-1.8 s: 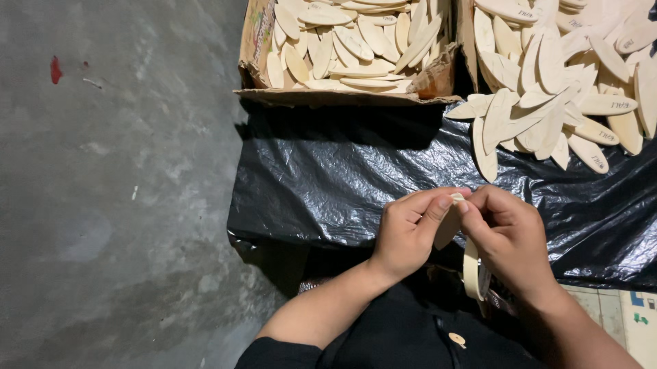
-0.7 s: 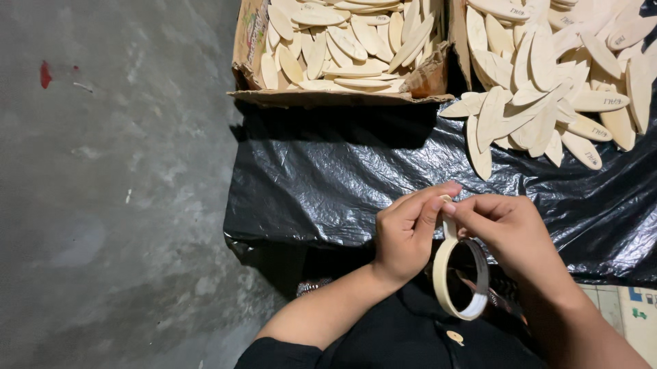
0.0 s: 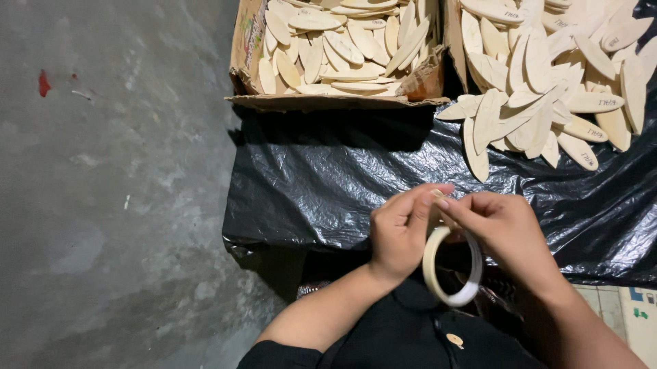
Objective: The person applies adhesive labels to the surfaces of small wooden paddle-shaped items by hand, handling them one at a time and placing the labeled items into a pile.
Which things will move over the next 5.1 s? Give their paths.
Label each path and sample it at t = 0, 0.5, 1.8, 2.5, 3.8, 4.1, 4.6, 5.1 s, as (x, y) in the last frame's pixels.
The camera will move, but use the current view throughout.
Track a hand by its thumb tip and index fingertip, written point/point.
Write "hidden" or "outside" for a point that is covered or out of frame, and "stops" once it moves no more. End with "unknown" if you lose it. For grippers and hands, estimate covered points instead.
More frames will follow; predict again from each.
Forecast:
roll of cream adhesive tape: (453, 264) (450, 255) (443, 251) (456, 200) (455, 211) (455, 202) (459, 207) (462, 208)
pale wooden paddle-shaped piece: (436, 210) (428, 209) (433, 209) (432, 174) (431, 176) (419, 173) (419, 177) (418, 179)
left hand: (430, 193)/(447, 189) (418, 180)/(436, 178) (439, 194)/(443, 178) (441, 176)/(443, 170) (436, 179)/(434, 170) (422, 171)/(420, 165) (420, 174)/(418, 168) (420, 179)/(418, 172)
right hand: (440, 204)/(450, 231) (440, 205)/(446, 212) (440, 203)/(451, 219) (442, 179)/(446, 182) (447, 176)/(458, 189) (442, 185)/(461, 157) (457, 172)/(454, 173) (462, 170)/(450, 163)

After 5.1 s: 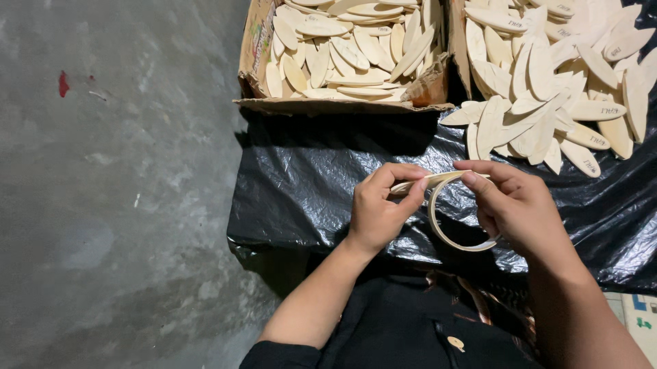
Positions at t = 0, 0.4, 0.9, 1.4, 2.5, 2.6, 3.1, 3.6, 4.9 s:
roll of cream adhesive tape: (466, 212) (469, 215) (464, 212) (469, 212) (478, 209) (479, 208) (484, 206) (482, 203) (486, 197)
left hand: (424, 182)/(422, 175) (425, 185)/(425, 178) (433, 184)/(437, 175) (428, 185)/(426, 183) (438, 186)/(442, 179) (437, 186)/(441, 178) (439, 187)/(450, 179) (431, 189)/(447, 175) (434, 190)/(449, 183)
right hand: (466, 174)/(454, 168) (470, 178)/(455, 176) (462, 178)/(456, 158) (476, 174)/(459, 171) (486, 170)/(468, 172) (488, 170)/(469, 170) (495, 167)/(476, 167) (492, 165)/(474, 165) (493, 160)/(479, 160)

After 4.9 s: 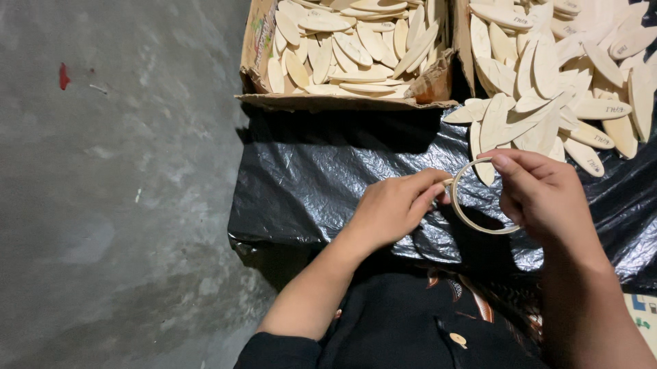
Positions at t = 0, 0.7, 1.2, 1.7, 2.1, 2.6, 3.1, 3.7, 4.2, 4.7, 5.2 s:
roll of cream adhesive tape: (489, 195) (492, 211) (475, 205) (478, 217) (478, 225) (484, 204) (484, 187) (475, 187) (464, 189) (449, 201) (448, 197)
pale wooden paddle-shaped piece: (435, 187) (434, 213) (431, 216) (433, 218) (435, 227) (430, 235) (428, 181) (428, 187) (425, 200) (416, 200) (412, 191)
left hand: (437, 187)/(452, 180) (453, 216)/(454, 223) (447, 215)/(446, 221) (448, 220)/(441, 222) (449, 232)/(441, 238) (443, 242)/(435, 250) (433, 179)/(447, 164) (453, 189)/(453, 184) (451, 205)/(451, 206) (444, 205)/(442, 205) (434, 195)/(432, 196)
right hand: (497, 157)/(482, 158) (477, 184)/(461, 192) (459, 224)/(446, 202) (457, 221)/(454, 214) (459, 232)/(452, 233) (474, 209)/(468, 206) (487, 195)/(508, 134) (468, 210)/(479, 149) (455, 215)/(459, 171) (453, 211)/(448, 175) (437, 222)/(436, 196)

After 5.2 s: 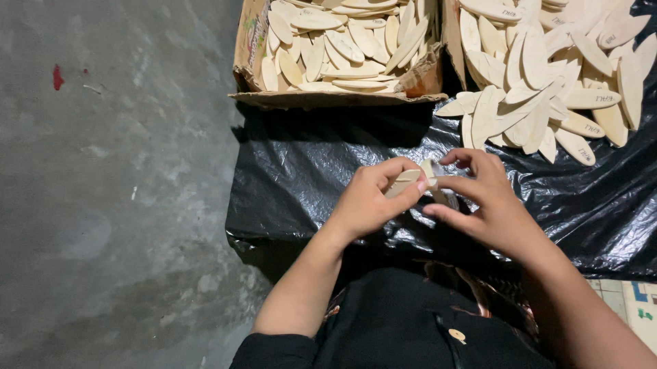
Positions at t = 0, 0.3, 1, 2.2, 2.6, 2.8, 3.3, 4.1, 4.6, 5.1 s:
roll of cream adhesive tape: (439, 189) (437, 204) (434, 251) (449, 235) (447, 230) (446, 236) (455, 240) (458, 226) (479, 222) (463, 249)
pale wooden paddle-shaped piece: (403, 183) (402, 188) (408, 177) (433, 192) (426, 190) (422, 189) (424, 192) (431, 190) (435, 189) (428, 184)
left hand: (425, 186)/(423, 187) (423, 191)/(423, 192) (411, 162)/(424, 131) (435, 195)/(465, 174) (430, 171)/(451, 172) (419, 167)/(441, 170) (424, 170)/(445, 170) (428, 171)/(447, 167) (437, 177)/(444, 183) (427, 174)/(441, 173)
right hand: (429, 214)/(428, 188) (428, 203)/(427, 166) (448, 192)/(441, 197) (447, 186)/(448, 206) (432, 189)/(431, 197) (430, 196)/(425, 190) (436, 191)/(432, 201) (438, 188)/(436, 166) (443, 185)/(439, 181) (443, 195)/(450, 195)

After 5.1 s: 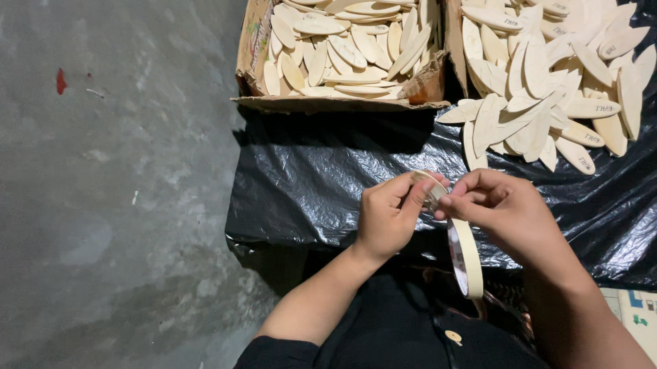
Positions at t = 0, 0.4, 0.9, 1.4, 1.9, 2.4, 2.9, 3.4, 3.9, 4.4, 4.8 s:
roll of cream adhesive tape: (465, 256) (462, 259) (452, 247) (435, 250) (454, 256) (454, 246) (430, 231) (447, 253) (453, 272) (465, 272) (461, 272)
pale wooden paddle-shaped piece: (430, 191) (431, 194) (428, 194) (427, 192) (433, 196) (436, 192) (417, 178) (427, 190) (431, 201) (432, 205) (428, 207)
left hand: (431, 182)/(444, 181) (432, 187)/(445, 194) (436, 189)/(444, 187) (436, 188)/(440, 186) (445, 198)/(450, 191) (449, 201)/(450, 186) (426, 178)/(430, 172) (435, 196)/(443, 187) (440, 211)/(444, 203) (448, 218)/(456, 207) (452, 216)/(450, 208)
right hand: (445, 202)/(451, 202) (447, 203)/(454, 205) (442, 200)/(458, 186) (446, 208)/(453, 217) (446, 207)/(456, 219) (446, 201)/(449, 202) (445, 206)/(441, 195) (465, 228)/(461, 212) (473, 248)/(474, 231) (473, 241)/(473, 215) (466, 243)/(472, 201)

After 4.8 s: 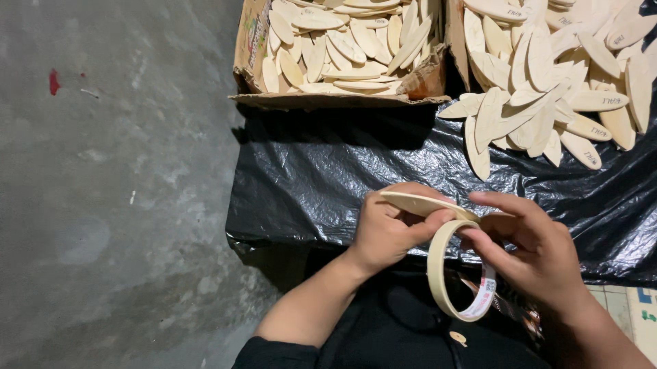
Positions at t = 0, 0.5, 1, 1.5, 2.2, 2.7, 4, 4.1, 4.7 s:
roll of cream adhesive tape: (462, 271) (497, 287) (485, 261) (538, 266) (528, 278) (524, 277) (507, 246) (505, 251) (441, 192)
pale wooden paddle-shaped piece: (427, 205) (426, 213) (416, 199) (422, 205) (409, 202) (408, 199) (418, 196) (422, 199) (407, 185)
left hand: (452, 214)/(450, 205) (448, 218)/(447, 213) (447, 205)/(447, 199) (449, 205)/(453, 210) (436, 202)/(442, 197) (437, 200)/(447, 199) (456, 204)/(458, 198) (454, 204)/(455, 199) (439, 185)/(438, 180)
right hand: (467, 241)/(473, 198) (484, 246)/(471, 219) (473, 229)/(461, 200) (484, 245)/(468, 220) (501, 244)/(472, 224) (498, 244)/(475, 227) (477, 220)/(455, 217) (480, 220)/(462, 213) (470, 198)/(449, 186)

